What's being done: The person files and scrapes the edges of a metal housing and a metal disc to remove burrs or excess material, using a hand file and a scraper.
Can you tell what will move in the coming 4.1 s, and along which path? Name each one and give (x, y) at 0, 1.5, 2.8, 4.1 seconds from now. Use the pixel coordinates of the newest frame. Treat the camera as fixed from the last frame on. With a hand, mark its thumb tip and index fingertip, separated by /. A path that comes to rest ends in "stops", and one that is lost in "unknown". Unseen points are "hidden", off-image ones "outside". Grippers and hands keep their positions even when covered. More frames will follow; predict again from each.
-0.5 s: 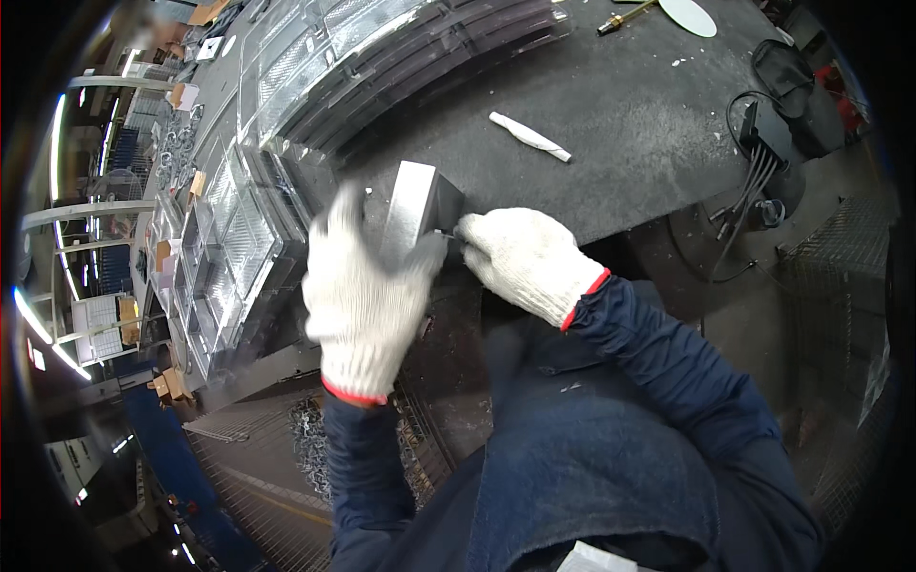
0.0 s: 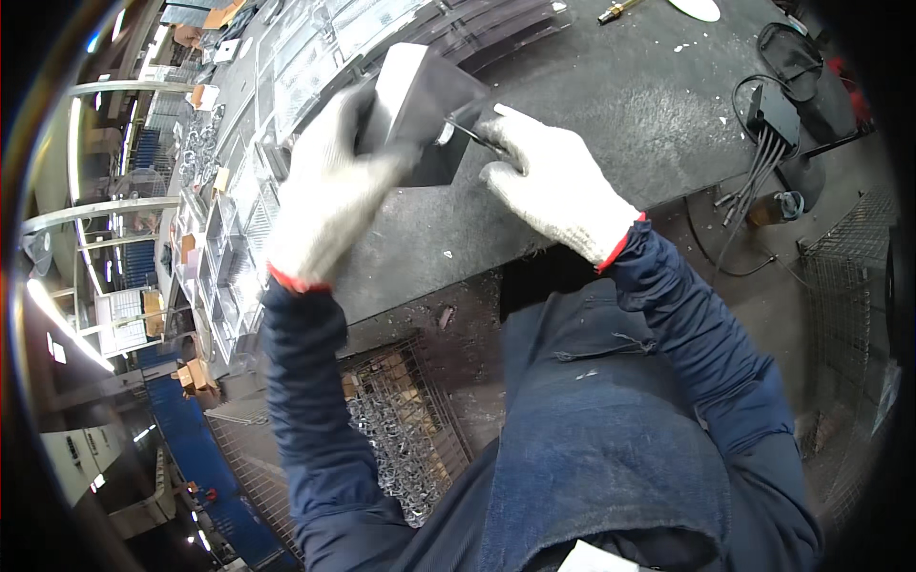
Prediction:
silver metal housing: (422, 114) (413, 212) (407, 214) (418, 217)
thin metal hand file: (482, 140) (452, 216) (510, 183) (510, 183)
white wrapped scraper: (528, 126) (528, 126) (468, 221) (437, 212)
left hand: (414, 156)/(387, 110) (446, 249)/(411, 235) (441, 247)/(402, 235) (447, 250)/(412, 237)
right hand: (493, 165)/(484, 142) (469, 232)/(456, 211) (513, 219)/(489, 199) (462, 216)/(444, 192)

